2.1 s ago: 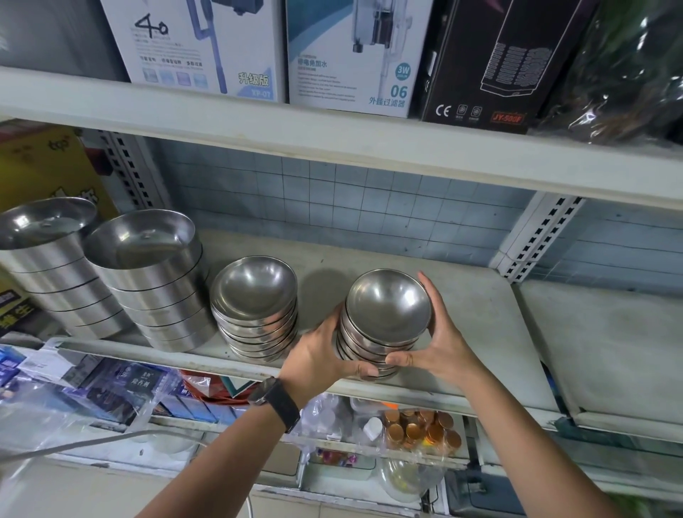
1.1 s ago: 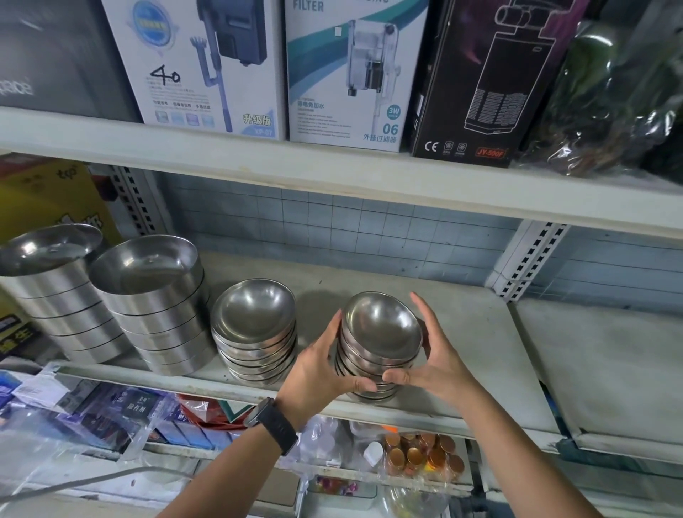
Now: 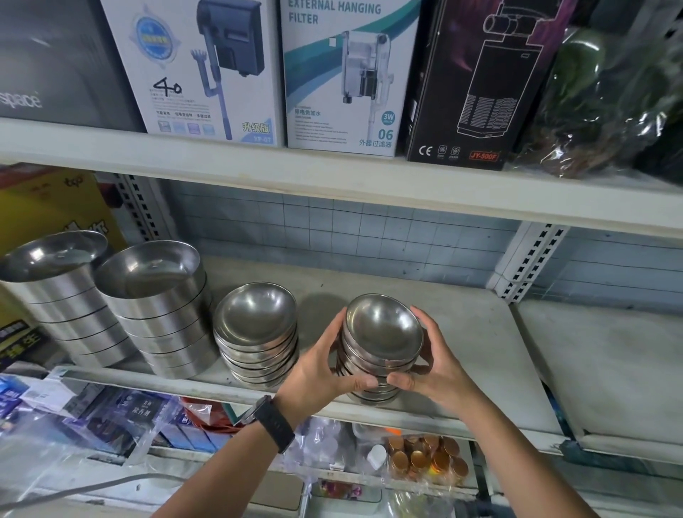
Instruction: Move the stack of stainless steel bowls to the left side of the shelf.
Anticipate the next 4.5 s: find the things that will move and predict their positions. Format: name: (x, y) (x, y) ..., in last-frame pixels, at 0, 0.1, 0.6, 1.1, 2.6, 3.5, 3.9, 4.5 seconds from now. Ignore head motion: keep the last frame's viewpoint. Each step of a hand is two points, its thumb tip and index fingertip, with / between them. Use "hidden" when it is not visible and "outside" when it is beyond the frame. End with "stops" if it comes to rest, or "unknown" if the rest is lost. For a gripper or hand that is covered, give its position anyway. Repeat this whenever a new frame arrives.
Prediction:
stack of small steel bowls: (379, 346) (378, 346) (379, 346) (374, 345) (367, 353) stops
left hand: (378, 383)/(346, 308) (377, 378)/(347, 310) (377, 383)/(347, 313) (372, 381)/(345, 312) (456, 290)/(431, 264) outside outside outside
right hand: (384, 383)/(407, 307) (383, 379)/(406, 306) (378, 391)/(403, 312) (369, 393)/(397, 317) (487, 327)/(496, 316) outside outside outside

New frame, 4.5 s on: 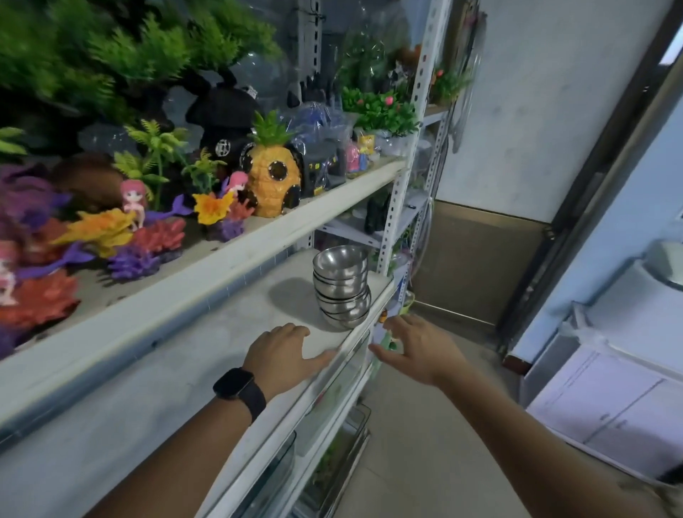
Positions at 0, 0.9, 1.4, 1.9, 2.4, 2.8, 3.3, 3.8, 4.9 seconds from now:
stack of small steel bowls: (341, 286) (344, 282) (343, 279) (324, 296) (272, 366) (193, 487) outside outside hidden
left hand: (333, 350)/(309, 328) (353, 310)/(311, 266) (355, 315)/(321, 268) (348, 334)/(302, 287) (319, 407)/(239, 375) outside outside unknown
right hand: (370, 344)/(384, 324) (367, 289)/(358, 249) (364, 309)/(350, 261) (357, 326)/(328, 278) (329, 396)/(275, 341) (275, 511)/(192, 442) outside outside unknown

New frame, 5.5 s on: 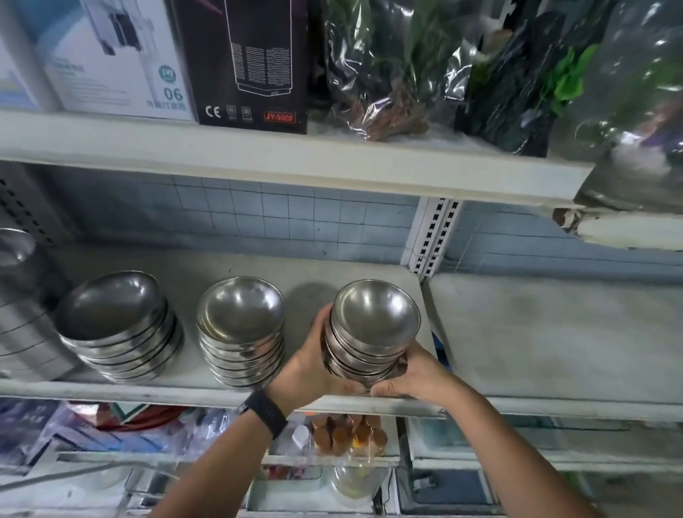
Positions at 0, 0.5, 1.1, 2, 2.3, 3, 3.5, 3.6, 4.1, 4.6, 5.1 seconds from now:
left hand: (363, 393)/(338, 303) (367, 392)/(338, 310) (370, 386)/(340, 317) (372, 386)/(343, 320) (372, 381)/(347, 321) (370, 378)/(346, 315) (369, 376)/(336, 317) (369, 376)/(334, 316) (365, 375)/(331, 316) (365, 374)/(329, 317) (364, 380)/(339, 323)
right hand: (367, 396)/(379, 336) (372, 396)/(382, 328) (370, 391)/(378, 326) (368, 394)/(375, 335) (371, 392)/(376, 334) (372, 373)/(387, 306) (374, 377)/(387, 302) (376, 376)/(387, 304) (375, 376)/(382, 298) stops

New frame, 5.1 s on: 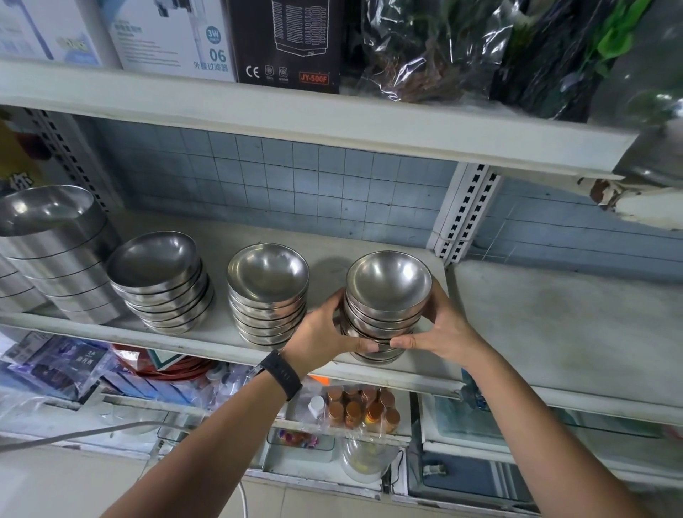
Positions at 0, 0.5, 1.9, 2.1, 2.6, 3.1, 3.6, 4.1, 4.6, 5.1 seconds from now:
left hand: (379, 349)/(359, 296) (376, 350)/(357, 293) (378, 351)/(356, 302) (378, 350)/(356, 304) (378, 354)/(356, 302) (374, 354)/(356, 304) (372, 350)/(347, 306) (381, 354)/(362, 297) (382, 352)/(359, 304) (379, 352)/(357, 296)
right hand: (392, 348)/(406, 274) (388, 348)/(406, 280) (383, 363)/(399, 302) (384, 356)/(398, 307) (384, 356)/(397, 312) (379, 360)/(396, 309) (380, 357)/(396, 308) (376, 358)/(392, 309) stops

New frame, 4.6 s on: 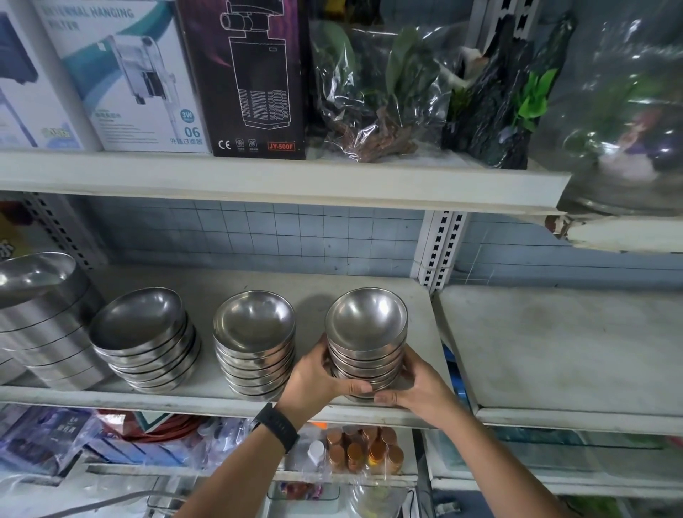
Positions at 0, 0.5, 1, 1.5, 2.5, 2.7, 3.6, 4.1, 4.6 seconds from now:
left hand: (373, 391)/(347, 343) (370, 392)/(345, 335) (367, 392)/(342, 344) (369, 391)/(345, 342) (367, 390)/(345, 338) (366, 390)/(344, 336) (369, 381)/(344, 319) (367, 378)/(336, 309) (366, 364)/(339, 295)
right hand: (371, 400)/(383, 346) (370, 401)/(381, 348) (373, 398)/(381, 344) (378, 387)/(389, 339) (377, 390)/(386, 349) (376, 390)/(384, 348) (382, 367)/(391, 306) (379, 369)/(391, 302) (378, 368)/(398, 297)

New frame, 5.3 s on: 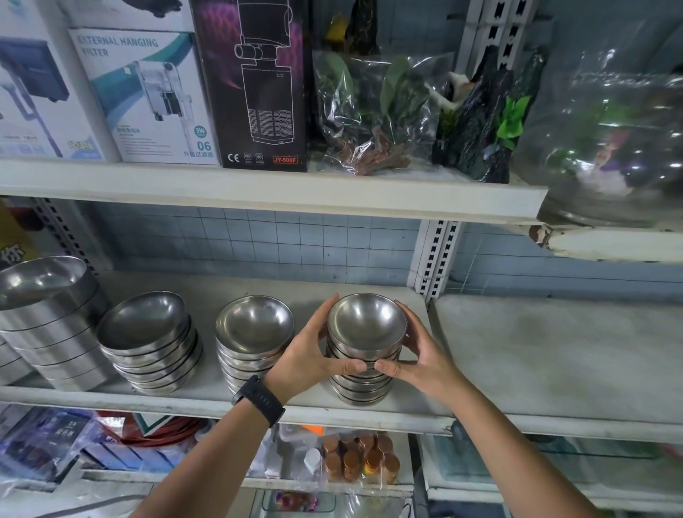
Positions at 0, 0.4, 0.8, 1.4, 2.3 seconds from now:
left hand: (365, 372)/(339, 299) (364, 372)/(342, 299) (367, 372)/(343, 299) (365, 370)/(341, 304) (360, 358)/(329, 290)

